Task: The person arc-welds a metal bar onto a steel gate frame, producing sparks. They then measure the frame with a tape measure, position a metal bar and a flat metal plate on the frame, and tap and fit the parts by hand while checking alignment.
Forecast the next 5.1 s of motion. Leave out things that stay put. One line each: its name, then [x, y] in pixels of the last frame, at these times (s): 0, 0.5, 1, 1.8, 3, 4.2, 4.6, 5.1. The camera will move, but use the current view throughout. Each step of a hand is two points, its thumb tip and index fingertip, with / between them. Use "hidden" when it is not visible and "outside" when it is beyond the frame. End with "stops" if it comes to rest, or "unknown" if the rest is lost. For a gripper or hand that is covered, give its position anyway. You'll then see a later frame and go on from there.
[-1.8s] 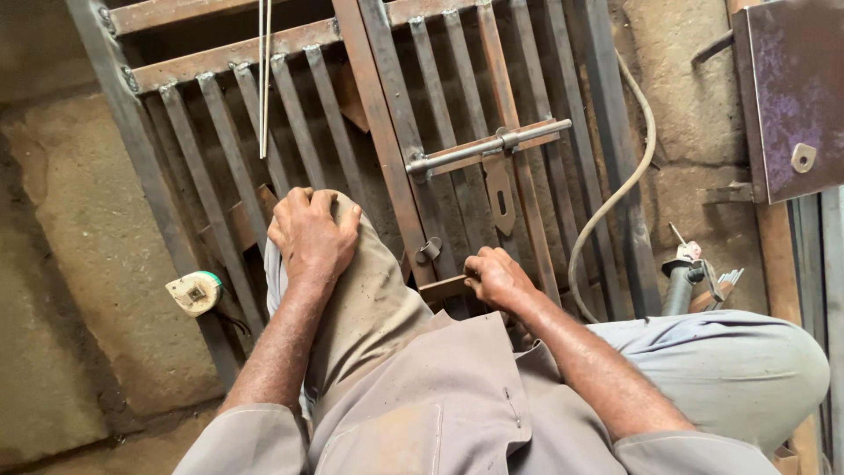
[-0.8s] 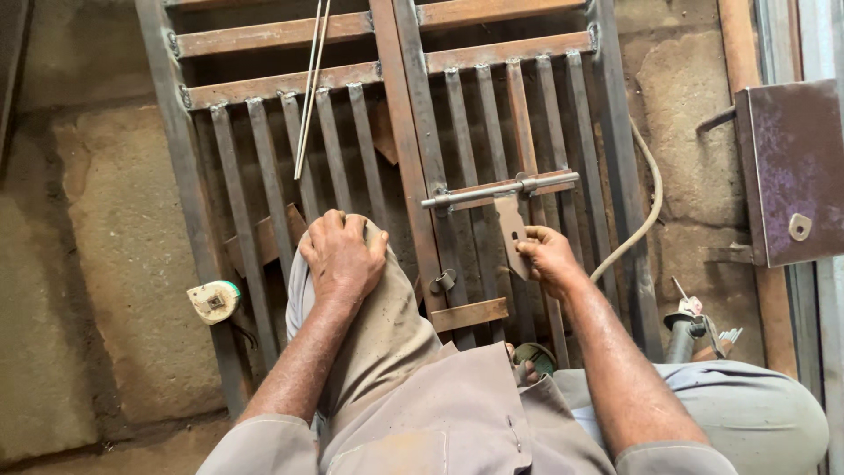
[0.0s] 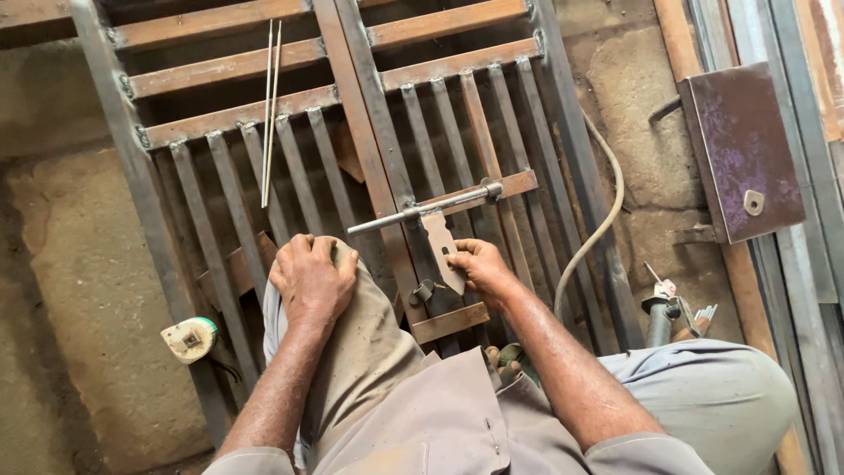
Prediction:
left hand: [356, 256]/[334, 244] [355, 256]/[334, 244] [429, 280]/[419, 258] [430, 281]/[426, 254] [332, 240]/[309, 220] [334, 240]/[313, 224] [340, 240]/[326, 224] [409, 298]/[413, 291]

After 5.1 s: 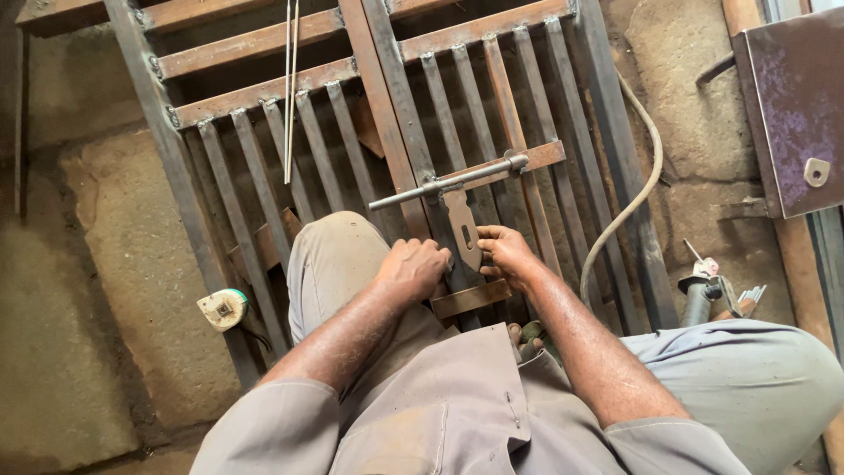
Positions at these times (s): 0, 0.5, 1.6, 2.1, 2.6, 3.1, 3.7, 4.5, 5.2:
sliding steel door bolt with flat hasp: [455, 203] [455, 203] [454, 202] [454, 201] [454, 202] [464, 199] [482, 192] [491, 190] [492, 193]
small metal bolt keeper bracket: [446, 265] [444, 266] [364, 201] hidden hidden hidden [399, 194] [403, 192] [407, 193]
left hand: [430, 273]/[434, 266] [430, 279]/[429, 271] [366, 209]/[363, 194] [359, 206]/[362, 193] [367, 216]/[369, 202] [382, 213]/[385, 200] [399, 202]/[403, 189] [391, 194]/[392, 186] [405, 204]/[404, 195]
right hand: [479, 241]/[470, 232] [479, 246]/[469, 232] [480, 248]/[471, 233] [476, 245]/[474, 233] [474, 243]/[471, 234] [477, 237]/[472, 229] [499, 229]/[492, 223] [507, 228]/[500, 223] [508, 229]/[502, 224]

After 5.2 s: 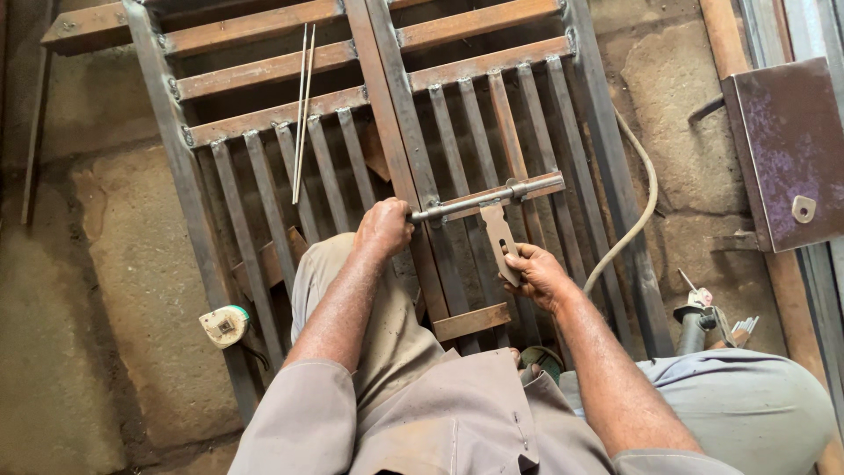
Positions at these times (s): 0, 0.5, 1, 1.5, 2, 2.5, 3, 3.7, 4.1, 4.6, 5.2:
sliding steel door bolt with flat hasp: [493, 219] [494, 218] [494, 218] [493, 218] [475, 223] [461, 226] stops
left hand: [409, 228]/[408, 219] [409, 228]/[409, 218] [410, 229]/[410, 218] [412, 215]/[396, 201] [413, 219]/[398, 201] [413, 219]/[400, 201] [415, 219]/[408, 207] [415, 218]/[409, 208] [415, 220]/[410, 210] [376, 180]/[375, 176] [408, 227]/[408, 214]
right hand: [508, 255]/[502, 249] [508, 256]/[503, 250] [508, 255]/[502, 249] [508, 255]/[503, 250] [489, 260]/[484, 258] [474, 264]/[470, 263] [471, 265]/[467, 264] [472, 274]/[473, 261] [478, 280]/[475, 264] [480, 285]/[479, 263] [481, 286]/[478, 263]

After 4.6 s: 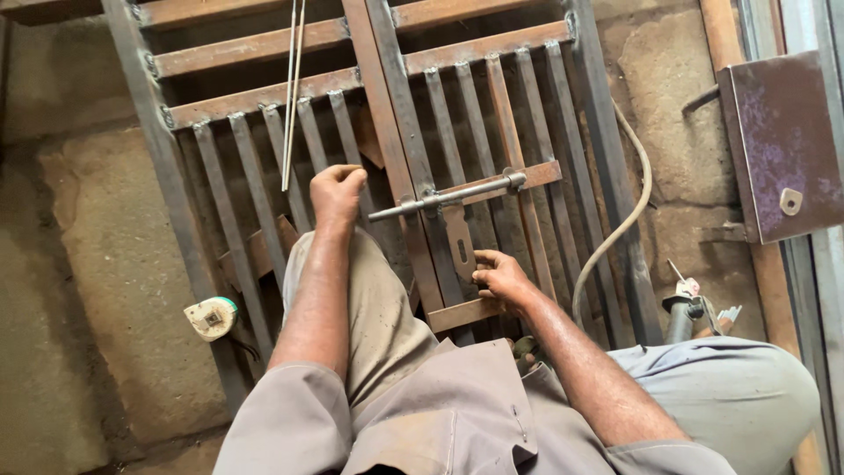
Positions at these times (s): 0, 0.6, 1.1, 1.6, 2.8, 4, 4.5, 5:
sliding steel door bolt with flat hasp: [454, 218] [454, 218] [453, 216] [452, 217] [453, 215] [506, 201] [474, 210] [482, 202]
left hand: [368, 167]/[367, 163] [401, 216]/[401, 202] [385, 189]/[389, 176] [404, 216]/[406, 201] [407, 208]/[390, 191] [409, 211]/[379, 191] [409, 210]/[376, 185] [403, 209]/[367, 199]
right hand: [473, 275]/[472, 253] [474, 276]/[471, 253] [474, 275]/[474, 252] [476, 275]/[476, 252] [471, 270]/[471, 254] [512, 234]/[504, 235] [474, 249]/[478, 251] [525, 252]/[531, 235]

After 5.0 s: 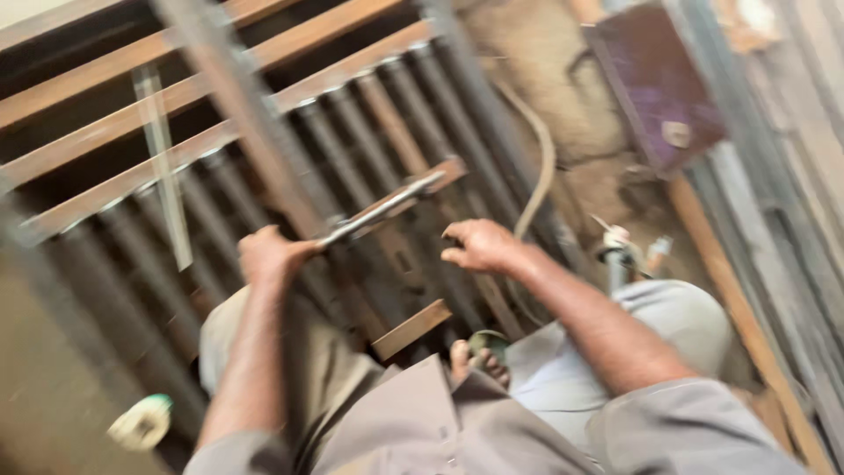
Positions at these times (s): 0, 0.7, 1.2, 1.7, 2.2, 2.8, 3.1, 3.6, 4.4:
welding electrode holder with red tip: [617, 261] [617, 261] [707, 179] [423, 204] [398, 216] [395, 218] [378, 243] [372, 246] [372, 246]
left hand: [321, 246]/[283, 245] [320, 244]/[279, 239] [323, 242]/[284, 237] [323, 242]/[280, 234] [323, 243]/[280, 234] [327, 242]/[290, 230] [330, 241]/[279, 232] stops
right hand: [450, 254]/[454, 234] [649, 246]/[656, 247] [727, 197]/[702, 180] [443, 241]/[443, 182] [411, 250]/[415, 197] [405, 257]/[408, 205] [404, 302]/[400, 228] [398, 309]/[393, 232] [399, 309]/[392, 233]

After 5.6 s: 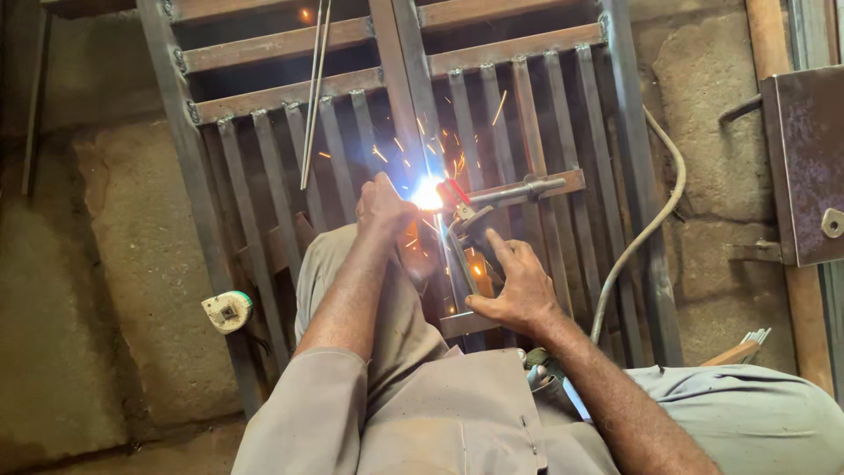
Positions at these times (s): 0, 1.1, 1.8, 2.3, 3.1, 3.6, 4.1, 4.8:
sliding steel door bolt with flat hasp: [508, 193] [508, 193] [508, 193] [508, 193] [508, 193] [497, 218] [484, 220] [531, 209]
welding electrode holder with red tip: [472, 232] [475, 236] [717, 222] [751, 299] [721, 313] stops
left hand: [410, 205]/[387, 183] [435, 211]/[383, 187] [436, 214]/[391, 193] [428, 206]/[391, 191] [394, 179]/[361, 164] [374, 235]/[345, 224] stops
right hand: [472, 302]/[492, 230] [475, 305]/[497, 233] [705, 263]/[729, 212] [772, 292]/[751, 291] [702, 260]/[706, 251] [493, 242]/[497, 233] [482, 243]/[477, 240] [528, 230]/[521, 225]

